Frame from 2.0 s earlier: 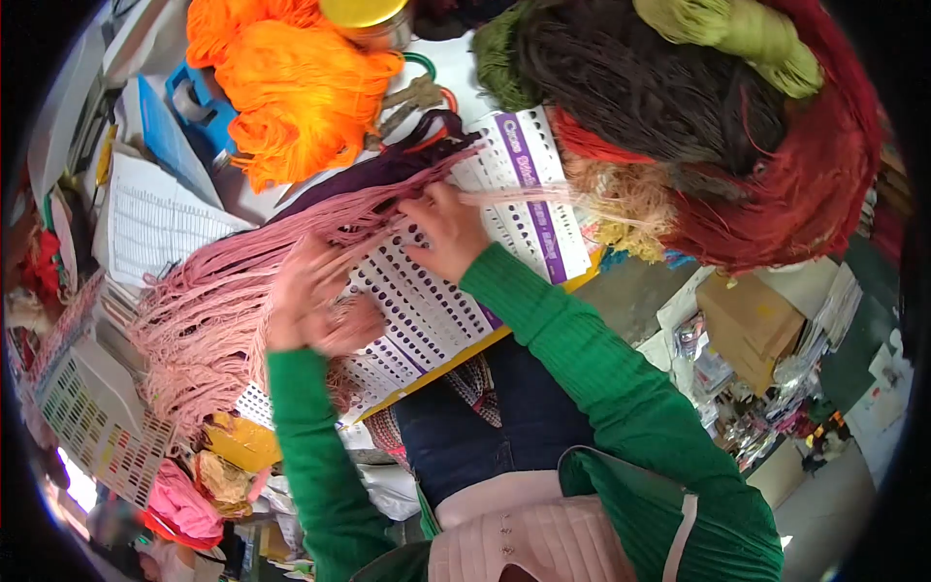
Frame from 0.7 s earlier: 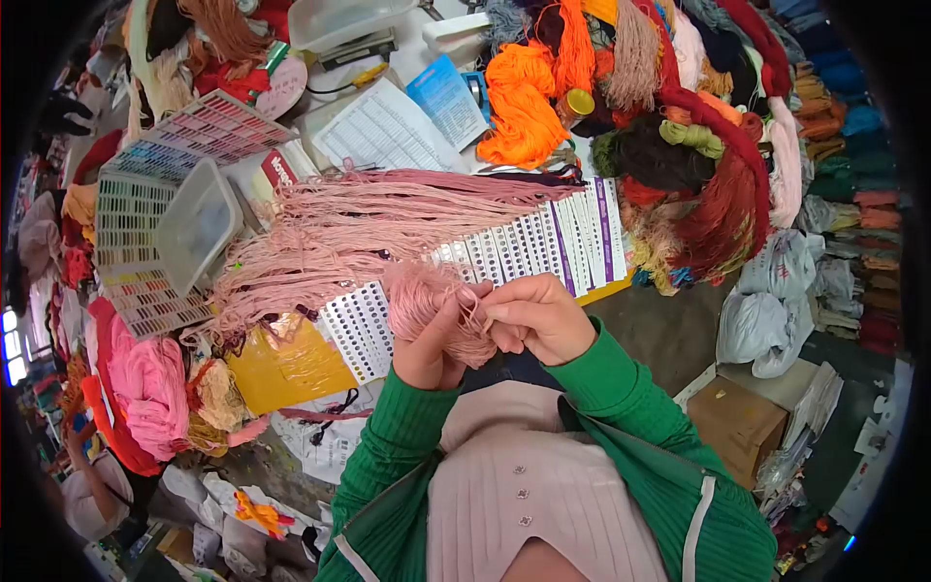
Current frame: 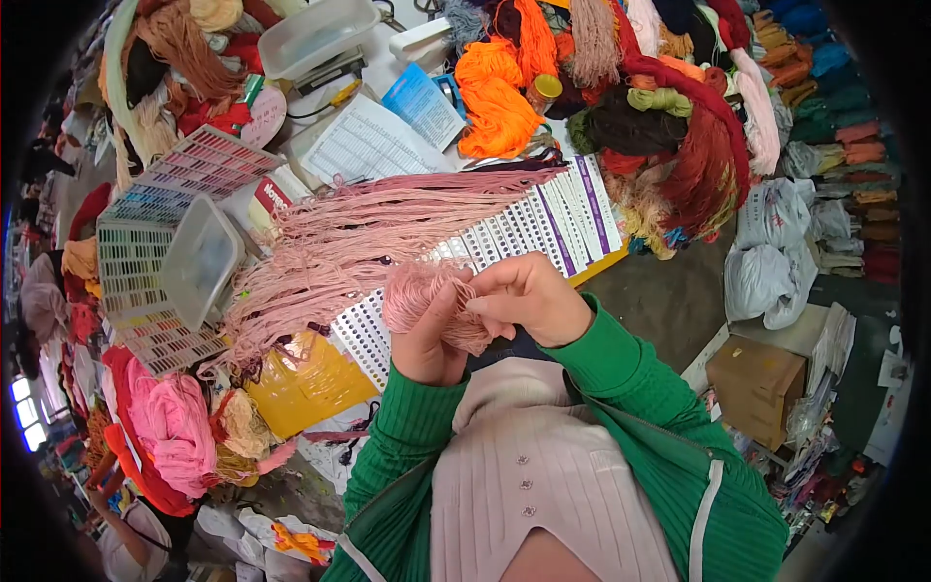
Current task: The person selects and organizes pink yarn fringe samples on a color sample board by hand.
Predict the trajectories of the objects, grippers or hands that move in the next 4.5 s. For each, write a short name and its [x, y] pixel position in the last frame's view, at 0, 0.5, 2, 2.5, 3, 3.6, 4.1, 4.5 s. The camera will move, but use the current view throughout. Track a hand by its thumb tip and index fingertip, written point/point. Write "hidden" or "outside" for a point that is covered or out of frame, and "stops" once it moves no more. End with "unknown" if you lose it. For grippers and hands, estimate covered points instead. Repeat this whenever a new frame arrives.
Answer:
light pink yarn skein: [423, 298] [430, 300] [374, 318] [461, 219] [477, 207] [486, 200] [392, 249] [484, 221]
thin pink yarn strands: hidden hidden [656, 221] [646, 192] [624, 204] [610, 193] [454, 224] hidden
white and purple punched sample cards: [495, 240] [495, 240] [495, 240] [495, 240] [545, 243] [544, 241] [507, 249] [507, 249]
left hand: [445, 289]/[451, 272] [452, 290]/[457, 271] [269, 366]/[266, 356] [527, 201]/[530, 206] [539, 199]/[539, 201] [535, 196]/[539, 194] [336, 209]/[339, 204] [502, 219]/[509, 217]
right hand: [477, 302]/[463, 303] [478, 303]/[470, 302] [745, 190]/[747, 195] [562, 187]/[562, 185] [547, 206]/[547, 188] [553, 197]/[550, 188] [540, 203]/[542, 186] [540, 219]/[541, 221]

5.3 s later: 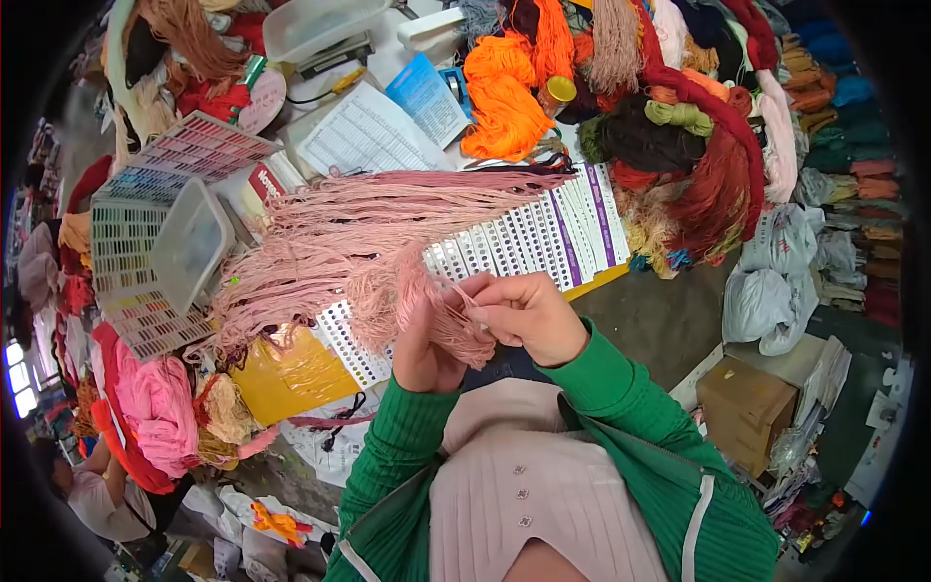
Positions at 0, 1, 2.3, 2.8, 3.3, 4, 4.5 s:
light pink yarn skein: [407, 298] [396, 339] [388, 310] [479, 220] [484, 215] [465, 225] [405, 255]
thin pink yarn strands: hidden hidden [713, 246] [612, 203] [608, 206] [538, 191] hidden
white and purple punched sample cards: [495, 247] [495, 247] [495, 247] [550, 263] [550, 259] [495, 252] [495, 252]
left hand: [430, 296]/[478, 278] [414, 335]/[474, 313] [322, 292]/[334, 283] [557, 203]/[556, 206] [549, 203]/[549, 201] [479, 197]/[480, 197] [460, 260]/[474, 258]
right hand: [476, 314]/[468, 315] [461, 356]/[452, 357] [773, 229]/[770, 227] [568, 196]/[571, 191] [562, 212]/[562, 195] [552, 211]/[555, 190] [550, 216]/[553, 197]

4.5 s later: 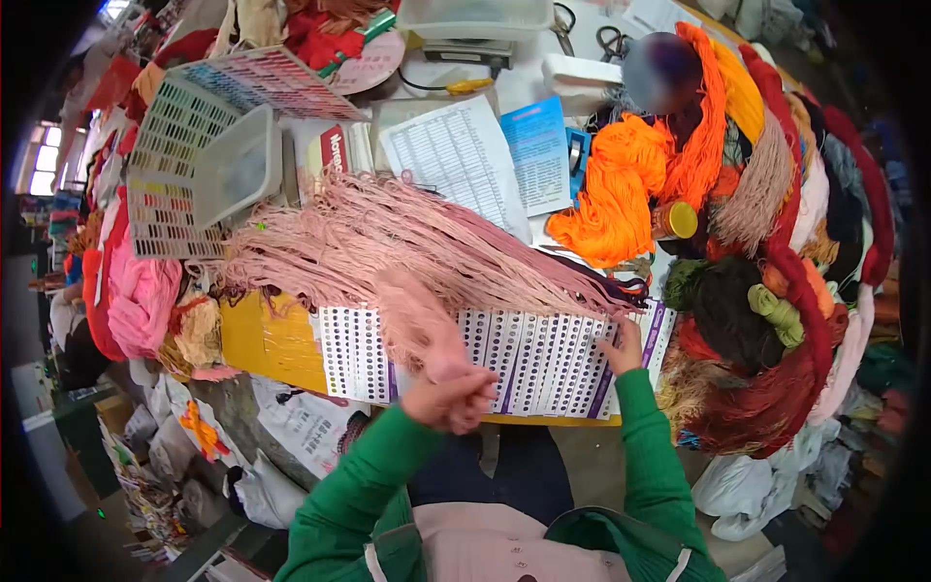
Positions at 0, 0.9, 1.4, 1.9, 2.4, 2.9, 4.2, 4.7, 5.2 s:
light pink yarn skein: [422, 332] [372, 407] [351, 442] [355, 455] [402, 361] [455, 313] [537, 308] [555, 308] [556, 311]
thin pink yarn strands: hidden hidden hidden hidden [581, 440] [702, 412] [665, 354] [663, 356] [642, 332]
white and purple punched sample cards: [502, 361] [502, 361] [502, 361] [502, 361] [502, 361] [502, 361] [586, 376] [596, 364] [595, 370]
left hand: [475, 370]/[491, 373] [403, 435]/[445, 422] [352, 455]/[430, 463] [355, 463]/[436, 470] [309, 331]/[326, 320] [524, 328]/[526, 333] [614, 322]/[612, 320] [604, 317]/[607, 315] [617, 328]/[623, 326]
right hand: [597, 342]/[611, 324] [453, 461]/[445, 462] [413, 483]/[408, 482] [400, 497]/[392, 487] [682, 469]/[671, 480] [663, 359]/[663, 357] [626, 340]/[631, 324] [633, 332]/[635, 323] [631, 331]/[630, 332]

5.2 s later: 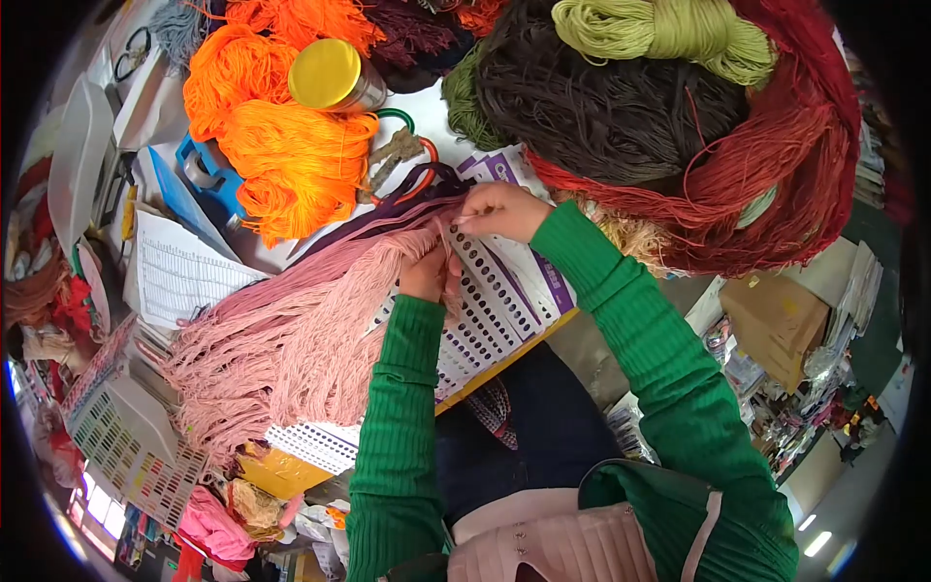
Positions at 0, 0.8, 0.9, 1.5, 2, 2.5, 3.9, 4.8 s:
light pink yarn skein: [349, 317] [257, 408] [254, 420] [290, 339] [302, 356] [314, 345] outside outside
thin pink yarn strands: [487, 212] [319, 302] [309, 314] hidden hidden hidden hidden hidden
white and purple punched sample cards: [473, 306] [396, 336] [396, 336] [434, 318] [436, 328] [441, 325] [370, 375] [370, 375]
left hand: [446, 246]/[455, 229] [170, 455]/[171, 435] [180, 483]/[181, 460] [372, 306]/[368, 266] [401, 314]/[411, 308] [427, 284]/[436, 292] outside outside
right hand: [467, 232]/[471, 229] [469, 244]/[456, 219] [468, 244]/[456, 220] [461, 277]/[441, 247] [478, 275]/[467, 230] [479, 273]/[470, 231] outside outside

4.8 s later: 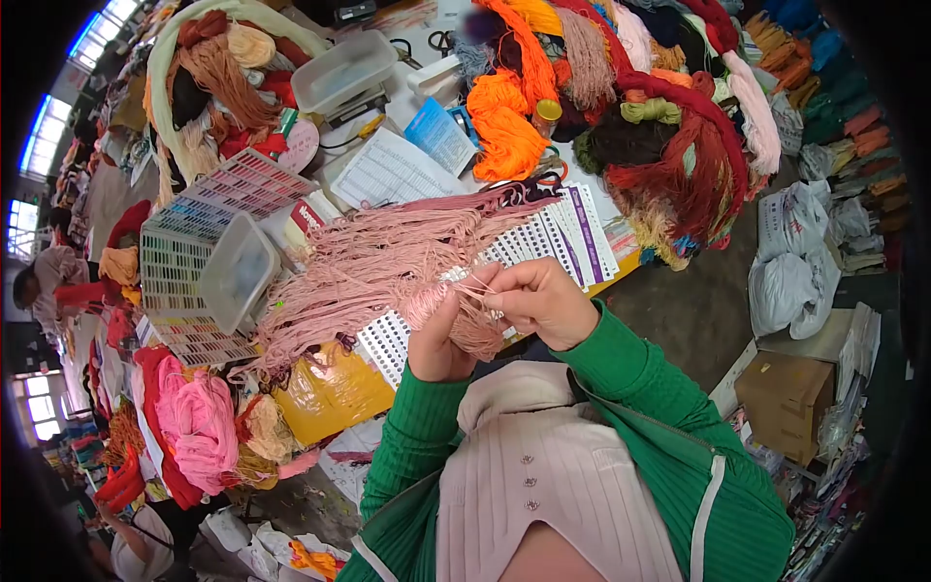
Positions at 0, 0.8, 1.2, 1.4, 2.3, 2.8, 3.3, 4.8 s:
light pink yarn skein: [436, 308] [445, 308] [446, 307] [452, 304] [447, 273] [446, 276] [415, 282] [487, 230]
thin pink yarn strands: hidden hidden hidden hidden hidden [590, 198] [711, 170] [640, 208]
white and purple punched sample cards: [509, 255] [509, 255] [509, 255] [509, 255] [509, 255] [509, 255] [509, 255] [556, 273]
left hand: [450, 291]/[494, 272] [452, 294]/[478, 279] [449, 289]/[476, 273] [432, 284]/[480, 265] [478, 262]/[492, 244] [382, 281]/[389, 270] [428, 271]/[436, 272] [544, 214]/[543, 214]
right hand: [492, 301]/[488, 304] [501, 293]/[489, 300] [493, 293]/[486, 298] [495, 287]/[488, 290] [507, 265]/[503, 265] [665, 162]/[663, 167] [678, 174]/[674, 174] [560, 221]/[558, 204]

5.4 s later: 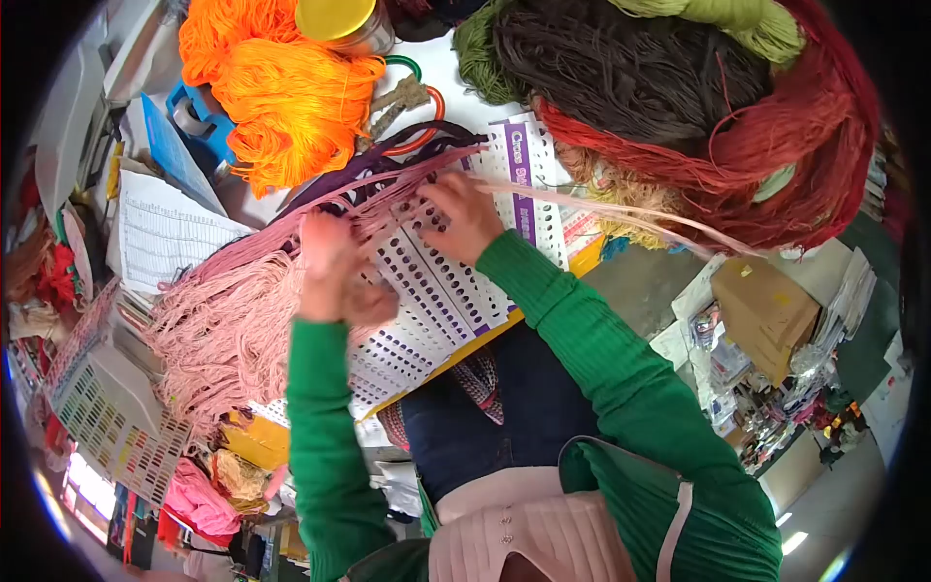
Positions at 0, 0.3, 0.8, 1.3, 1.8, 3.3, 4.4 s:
light pink yarn skein: [313, 276] [236, 376] [295, 524] outside outside outside [254, 367]
thin pink yarn strands: [589, 205] [285, 262] hidden hidden hidden hidden hidden
left hand: [353, 246]/[352, 227] [154, 389]/[150, 368] [292, 536]/[326, 484] outside outside/[272, 577] outside [276, 349]/[286, 329]
right hand: [430, 226]/[424, 195] [427, 226]/[423, 195] [337, 527]/[336, 525] outside outside outside [643, 234]/[633, 225]

